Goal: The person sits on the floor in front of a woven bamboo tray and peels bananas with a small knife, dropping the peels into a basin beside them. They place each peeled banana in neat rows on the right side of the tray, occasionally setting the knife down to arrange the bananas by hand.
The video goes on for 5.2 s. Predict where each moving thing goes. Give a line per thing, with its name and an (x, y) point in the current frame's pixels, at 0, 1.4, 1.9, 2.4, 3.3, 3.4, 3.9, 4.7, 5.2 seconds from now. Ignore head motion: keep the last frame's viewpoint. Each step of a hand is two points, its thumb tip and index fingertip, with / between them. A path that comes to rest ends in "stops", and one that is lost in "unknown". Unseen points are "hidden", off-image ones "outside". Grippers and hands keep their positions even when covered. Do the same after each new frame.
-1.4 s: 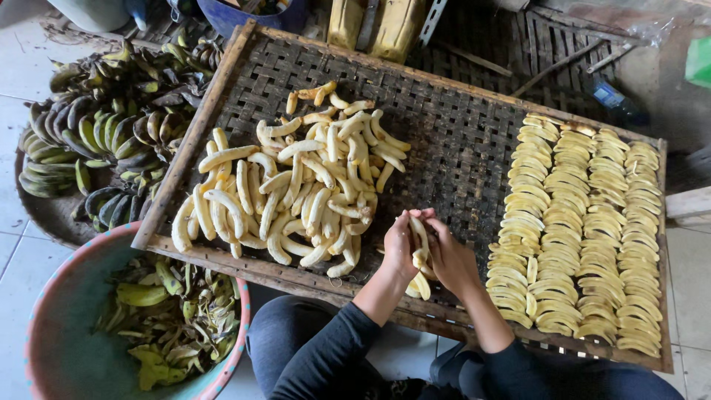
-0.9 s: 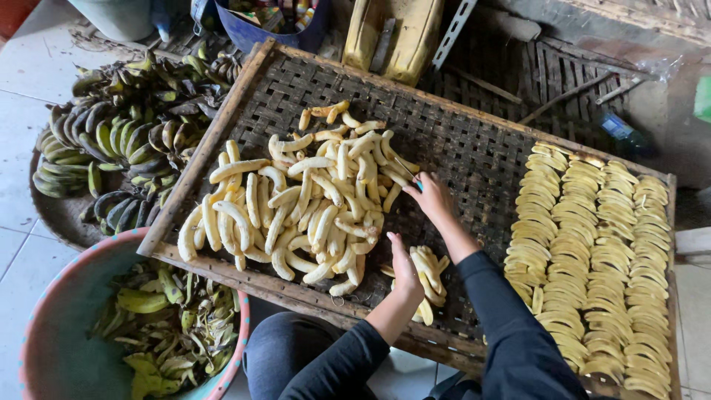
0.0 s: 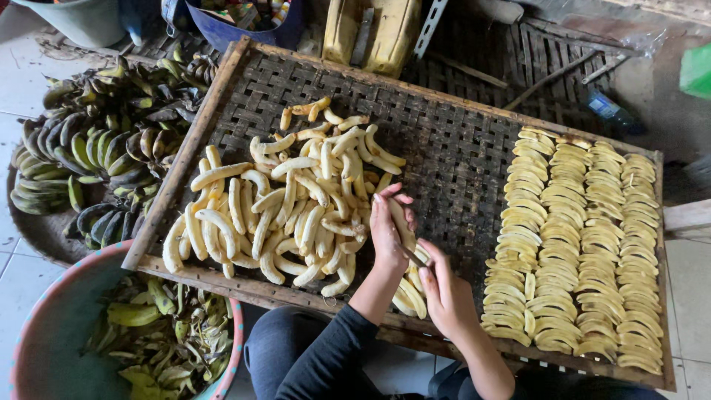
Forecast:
small knife with blue handle: (414, 258) hidden hidden (429, 193) (420, 169) (429, 184) (420, 242) (415, 252) hidden
peeled pale banana: (402, 226) (414, 232) (424, 246) (424, 251) hidden hidden hidden hidden hidden
peeled pale banana: (384, 164) (384, 164) (384, 164) (384, 164) (392, 169) (397, 178) (400, 204) (407, 207) (419, 224)
left hand: (376, 195)/(397, 187) (396, 198)/(413, 197) (412, 212)/(428, 211) (398, 210)/(420, 206) (375, 197)/(371, 196) (374, 193)/(368, 190) (367, 182)/(386, 177) (385, 181)/(396, 183) (402, 190)/(413, 193)
right hand: (426, 270)/(426, 244) (427, 263)/(429, 235) (433, 255)/(434, 229) (431, 200)/(440, 178) (389, 165)/(402, 173) (405, 176)/(415, 183) (430, 259)/(429, 235) (423, 248)/(423, 223) (429, 246)/(431, 220)

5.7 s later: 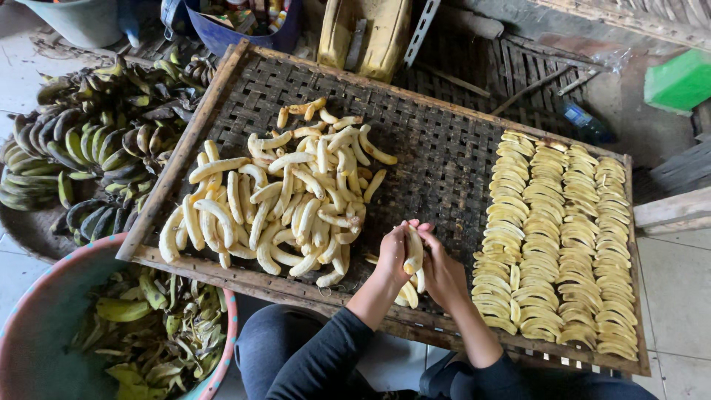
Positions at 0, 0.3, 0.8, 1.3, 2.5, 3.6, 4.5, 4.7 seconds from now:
small knife with blue handle: hidden hidden (397, 160) (388, 162) (404, 263) hidden (316, 173) (316, 173)
peeled banana with orange tip: (374, 150) (374, 150) (374, 150) (383, 161) (383, 223) (407, 248) (333, 213) (350, 215)
left hand: (405, 220)/(417, 219) (404, 219)/(423, 218) (390, 212)/(395, 212) (369, 198)/(368, 194) (357, 197)/(371, 194) (391, 220)/(404, 219) (295, 205)/(317, 180) (319, 202)/(342, 185)
right hand: (423, 252)/(424, 231) (422, 244)/(426, 226) (379, 158)/(390, 137) (384, 160)/(387, 141) (407, 267)/(407, 241) (411, 246)/(414, 222) (332, 160)/(326, 159) (374, 185)/(368, 184)

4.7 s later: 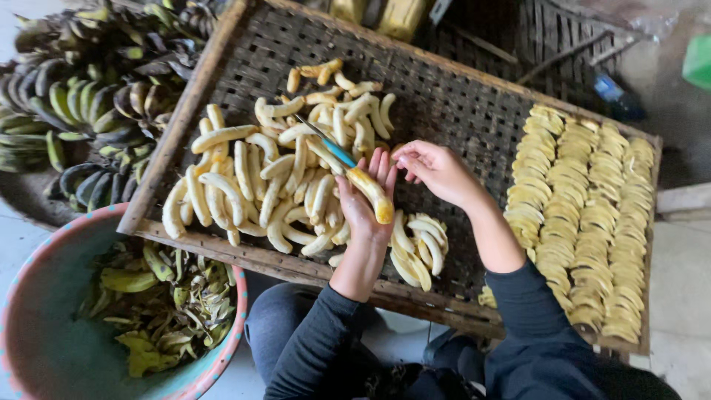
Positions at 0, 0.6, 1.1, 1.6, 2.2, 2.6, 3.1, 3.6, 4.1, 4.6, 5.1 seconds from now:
peeled banana with orange tip: (371, 194) (433, 268) (460, 279) (484, 291) (510, 287) hidden hidden hidden hidden hidden hidden
thin banana slice: hidden hidden hidden hidden hidden (464, 260) (467, 260) (469, 261) (472, 278) stops
left hand: (336, 178)/(363, 158) (439, 240)/(443, 246) (463, 253)/(469, 255) (502, 280)/(494, 265) (524, 291)/(518, 258) (501, 269)/(496, 255) (471, 292)/(481, 284) (502, 260)/(504, 248) (469, 280)/(478, 270) (488, 247)/(489, 234) (473, 243)/(474, 231)
right hand: (402, 161)/(395, 159) (487, 268)/(495, 266) (488, 293)/(509, 292) (515, 286)/(510, 278) (516, 286)/(516, 271) (513, 296)/(513, 289) (512, 308)/(508, 290) (498, 280)/(495, 266) (499, 277)/(500, 272) (560, 269)/(556, 260) (526, 286)/(523, 278)

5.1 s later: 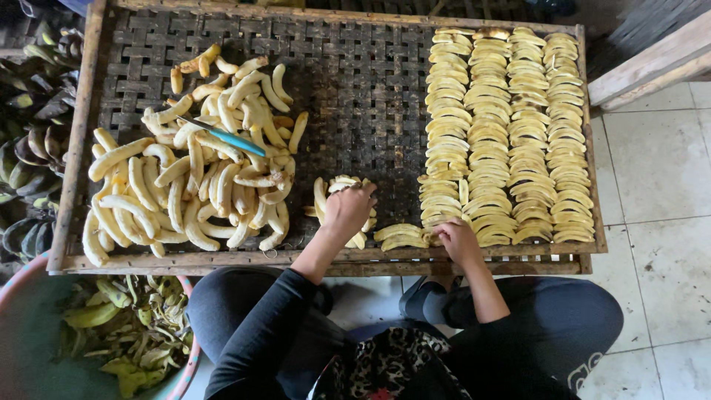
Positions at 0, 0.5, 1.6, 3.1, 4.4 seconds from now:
left hand: (372, 202)/(372, 191) (327, 194)/(328, 184) (334, 200)/(336, 187) (340, 204)/(340, 193) (347, 205)/(350, 195)
right hand: (435, 227)/(430, 221) (341, 183)/(356, 163) (379, 218)/(380, 212) (401, 215)/(392, 205) (392, 198)/(389, 190)

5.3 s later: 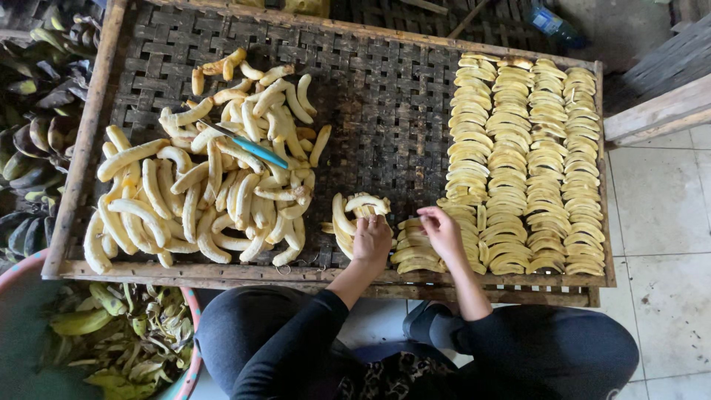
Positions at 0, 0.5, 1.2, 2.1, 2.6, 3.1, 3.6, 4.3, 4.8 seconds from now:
thin banana slice: hidden hidden hidden hidden (374, 201) (395, 199) (413, 196) stops
thin banana slice: hidden hidden hidden hidden hidden hidden hidden (381, 198) (418, 185)
left hand: (380, 243)/(381, 222) (399, 210)/(385, 215) (380, 188)/(385, 194) (385, 181)/(382, 172) (363, 169)/(364, 164) stops
right hand: (417, 213)/(414, 207) (389, 222)/(390, 219) (405, 209)/(409, 208) (421, 195)/(417, 193) (365, 203)/(369, 189) (368, 185)/(363, 172) (419, 192)/(417, 184) (374, 198)/(381, 185) (400, 180)/(398, 176)

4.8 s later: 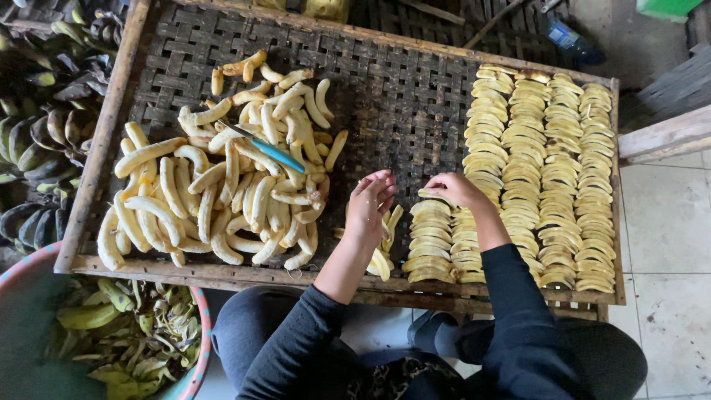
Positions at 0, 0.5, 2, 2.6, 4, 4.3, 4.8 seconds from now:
left hand: (381, 177)/(385, 172) (378, 176)/(382, 171) (370, 170)/(373, 164) (372, 161)/(376, 155) (389, 152)/(394, 149) (396, 156)/(403, 152) (392, 217)/(394, 206)
right hand: (417, 189)/(414, 184) (396, 191)/(399, 190) (431, 177)/(427, 171) (359, 197)/(364, 170) (348, 213)/(348, 201) (337, 192)/(343, 174) (430, 162)/(430, 159)

